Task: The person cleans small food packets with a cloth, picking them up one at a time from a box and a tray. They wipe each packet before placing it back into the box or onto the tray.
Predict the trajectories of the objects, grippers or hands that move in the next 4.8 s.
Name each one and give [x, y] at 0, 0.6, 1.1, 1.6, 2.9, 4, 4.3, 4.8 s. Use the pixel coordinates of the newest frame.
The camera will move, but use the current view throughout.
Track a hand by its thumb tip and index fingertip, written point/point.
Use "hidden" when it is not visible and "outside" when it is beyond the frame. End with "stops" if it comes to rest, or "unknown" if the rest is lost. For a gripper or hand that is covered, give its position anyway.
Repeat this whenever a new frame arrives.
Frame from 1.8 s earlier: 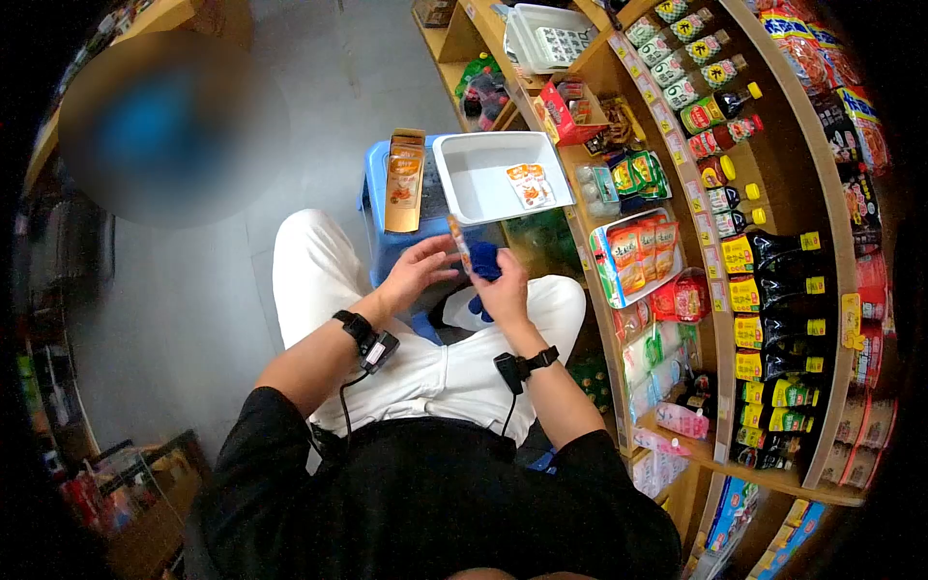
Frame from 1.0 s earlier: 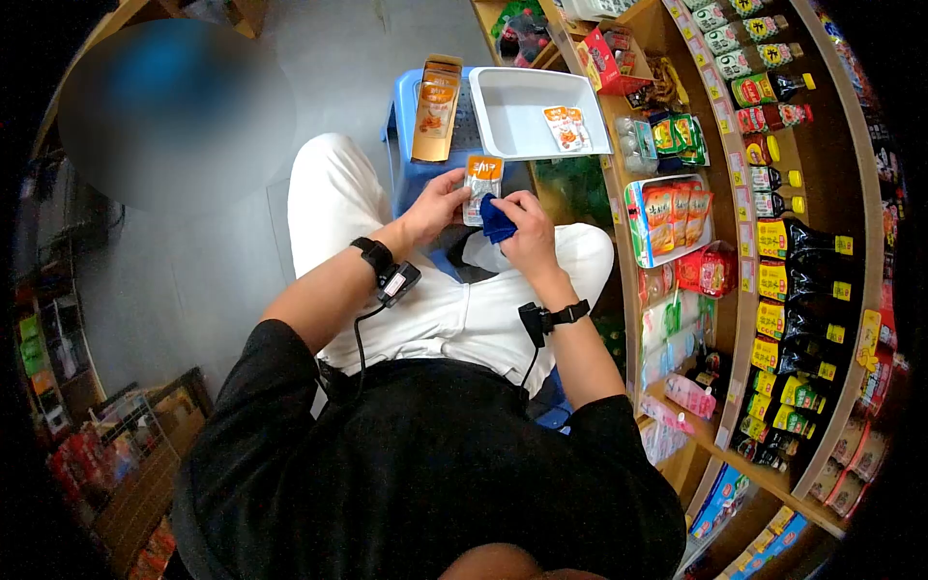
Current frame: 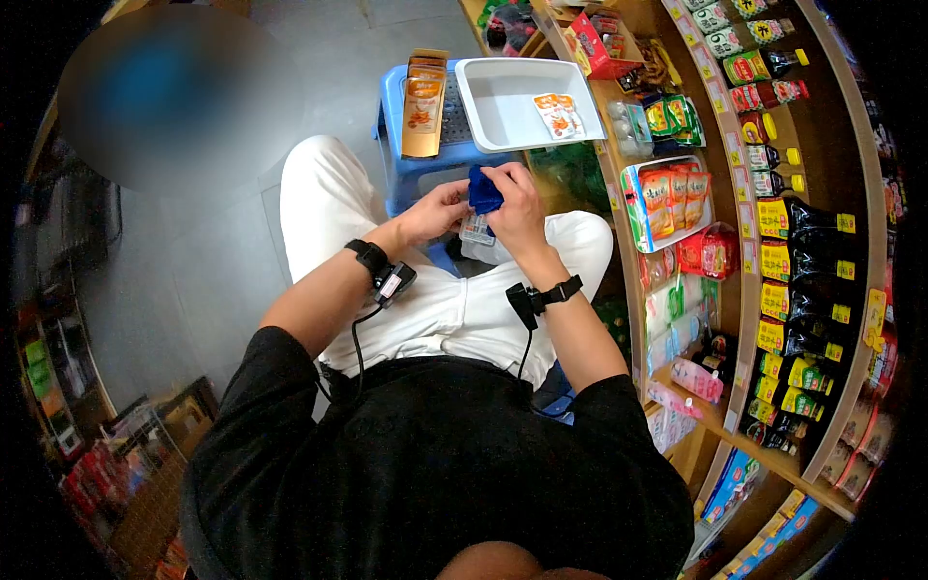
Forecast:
dark blue cloth: [483, 190] [510, 185] [483, 186] [504, 190] [490, 206] [566, 201] stops
orange and white snack packet: [477, 216] [481, 199] [476, 218] [478, 197] [468, 176] [514, 116] [533, 109] [542, 114]
left hand: [477, 202]/[491, 193] [475, 197]/[488, 184] [477, 202]/[490, 196] [473, 194]/[486, 177] [460, 176]/[469, 158] [506, 110]/[502, 109] [529, 104]/[522, 100] [541, 112]/[535, 114]
right hand: [492, 192]/[487, 167] [516, 188]/[516, 161] [489, 190]/[487, 165] [512, 193]/[511, 166] [497, 209]/[496, 187] [573, 181]/[569, 177] stops

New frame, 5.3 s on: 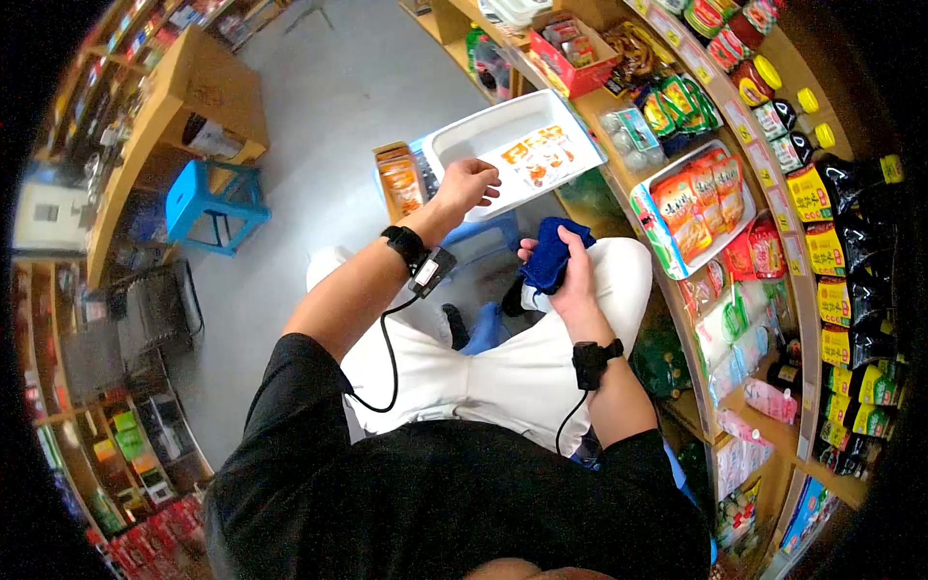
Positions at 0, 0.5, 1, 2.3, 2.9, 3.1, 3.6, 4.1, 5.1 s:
dark blue cloth: [550, 254] [529, 261] [524, 259] [516, 262] [502, 270] [500, 276] [516, 263] [453, 280] [475, 266]
orange and white snack packet: [402, 183] [402, 183] [407, 190] [391, 191] [467, 266] [468, 269] [463, 265] [471, 303] [474, 293]
left hand: [496, 166]/[497, 169] [397, 183]/[390, 167] [395, 184]/[388, 165] [381, 194]/[372, 190] [432, 247]/[439, 246] [433, 246]/[443, 244] [452, 261]/[460, 247] [465, 290]/[474, 271] [465, 290]/[477, 267]
right hand: [562, 224]/[542, 226] [532, 242]/[522, 234] [528, 242]/[520, 236] [516, 243]/[509, 240] [477, 269]/[482, 257] [474, 277]/[478, 265] [505, 254]/[518, 241] [462, 290]/[457, 264] [486, 277]/[481, 246]

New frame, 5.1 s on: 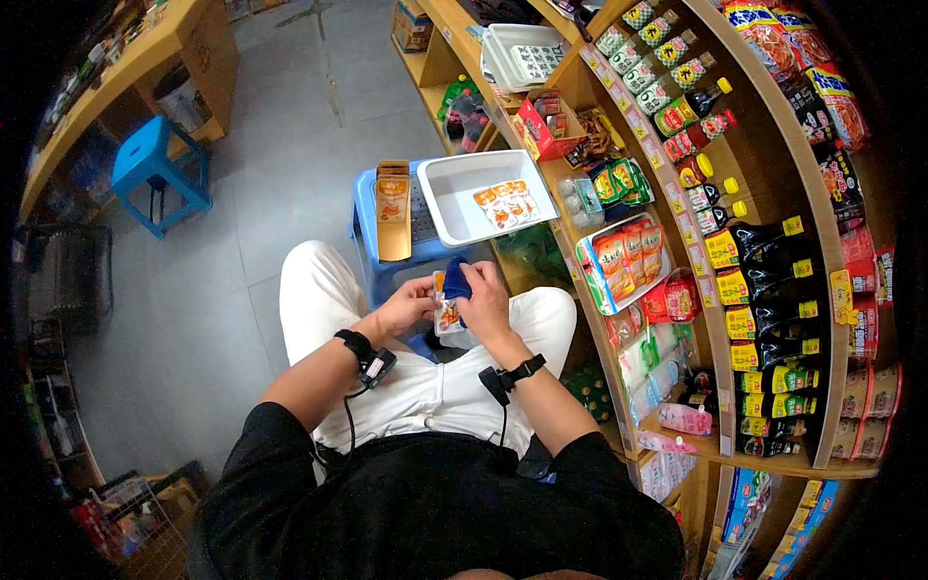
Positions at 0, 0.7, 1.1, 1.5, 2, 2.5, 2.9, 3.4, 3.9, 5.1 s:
dark blue cloth: [457, 280] [438, 292] [441, 306] [456, 287] [435, 308] [454, 310] [476, 304] [476, 290] [433, 316] [454, 288]
orange and white snack packet: [447, 306] [442, 286] [439, 274] [441, 292] [436, 275] [432, 280] [439, 285] [455, 278] [441, 277] [445, 316]
left hand: [441, 301]/[454, 282] [421, 287]/[444, 271] [425, 266]/[442, 266] [433, 274]/[446, 272] [428, 268]/[441, 264] [426, 266]/[435, 260] [431, 273]/[439, 263] [439, 282]/[442, 264] [428, 268]/[445, 269] [443, 310]/[455, 293]
right hand: [465, 291]/[466, 262] [450, 304]/[441, 275] [452, 312]/[440, 290] [464, 296]/[462, 268] [451, 317]/[435, 294] [466, 315]/[454, 294] [467, 289]/[468, 280] [467, 293]/[476, 285] [448, 316]/[435, 299] [461, 294]/[459, 269]

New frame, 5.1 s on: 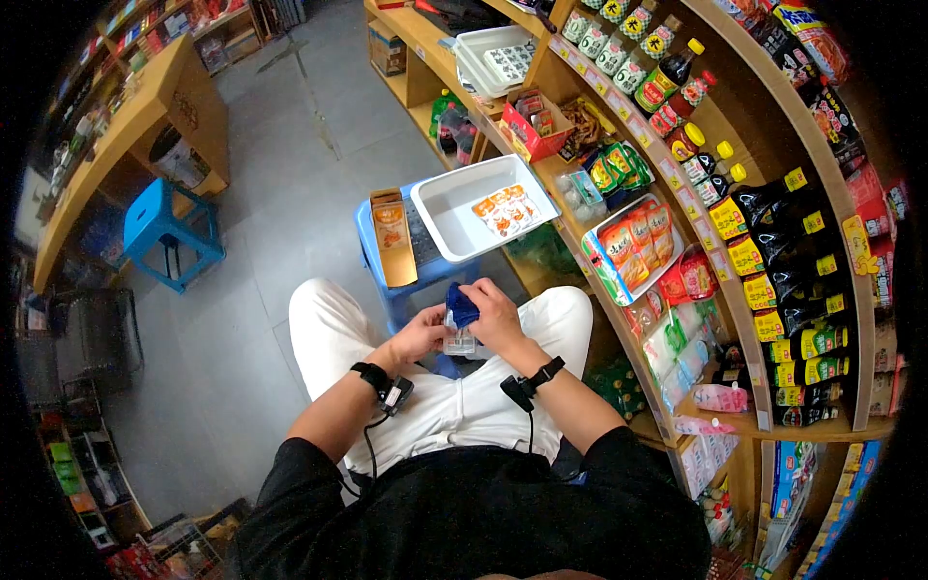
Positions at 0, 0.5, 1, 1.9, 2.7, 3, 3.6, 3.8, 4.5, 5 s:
dark blue cloth: [461, 304] [468, 306] [455, 317] [500, 314] [511, 312] [520, 312] [516, 311] [518, 311] [516, 306] [496, 315]
orange and white snack packet: [458, 332] [454, 322] [456, 342] [443, 312] [461, 227] [479, 211] [485, 219] stops
left hand: [455, 327]/[464, 309] [453, 321]/[463, 305] [453, 328]/[464, 311] [436, 314]/[458, 290] [480, 220]/[462, 203] [483, 196]/[472, 184] [492, 209]/[471, 197] [502, 204]/[495, 203] [437, 211]/[433, 208] [395, 236]/[394, 221]
right hand: [468, 309]/[463, 285] [475, 309]/[470, 287] [461, 318]/[453, 296] [492, 303]/[493, 297] [511, 293]/[509, 288] [519, 294]/[517, 290] [516, 292]/[510, 288] [518, 291]/[511, 288] [521, 284]/[511, 285] [497, 297]/[488, 296]

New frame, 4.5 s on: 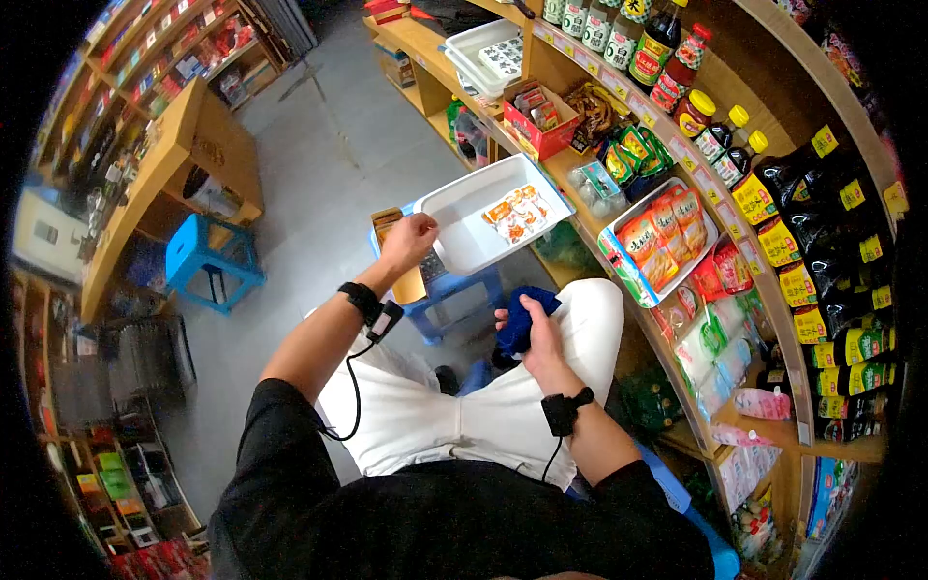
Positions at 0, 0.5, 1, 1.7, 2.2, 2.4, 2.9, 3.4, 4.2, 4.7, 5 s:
dark blue cloth: [519, 319] [500, 329] [499, 327] [502, 326] [496, 326] [486, 322] [491, 319] [441, 327] [463, 308] [443, 318] [459, 307]
orange and white snack packet: [395, 243] [395, 243] [395, 243] [396, 244] [428, 293] [457, 326] [457, 332] [459, 330] [461, 326] [468, 348] [462, 337]
left hand: [435, 226]/[432, 224] [398, 255]/[396, 241] [390, 255]/[384, 223] [389, 255]/[381, 239] [397, 270]/[402, 269] [430, 303]/[433, 305] [448, 320]/[458, 315] [457, 332]/[464, 320] [449, 326]/[458, 304] [458, 346]/[466, 326] [453, 342]/[465, 313]
right hand: [522, 296]/[513, 297] [499, 311]/[491, 310] [496, 310]/[491, 309] [498, 310]/[494, 309] [490, 308]/[486, 306] [474, 305]/[475, 299] [474, 319]/[484, 302] [453, 336]/[442, 308] [469, 315]/[460, 290] [455, 324]/[440, 300] [470, 314]/[458, 289]

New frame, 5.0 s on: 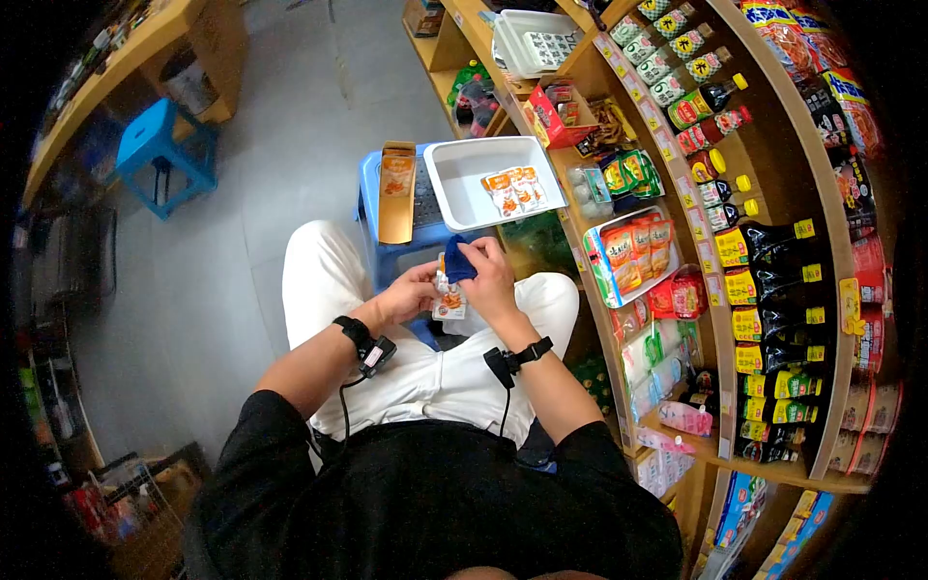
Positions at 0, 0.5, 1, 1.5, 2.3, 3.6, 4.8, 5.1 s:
dark blue cloth: [458, 260] [440, 279] [442, 301] [459, 290] [436, 294] [473, 283] [442, 281] [456, 273]
orange and white snack packet: [448, 291] [441, 280] [445, 263] [441, 265] [436, 254] [450, 275] [442, 280] [441, 291]
left hand: [442, 294]/[459, 267] [435, 277]/[450, 259] [428, 252]/[447, 250] [431, 255]/[445, 248] [423, 251]/[437, 241] [438, 268]/[437, 253] [440, 287]/[453, 266] [442, 292]/[457, 272]
right hand: [467, 269]/[463, 242] [449, 286]/[439, 263] [458, 307]/[440, 285] [467, 297]/[455, 275] [450, 302]/[434, 281] [456, 280]/[466, 269] [454, 288]/[444, 264] [463, 280]/[459, 253]

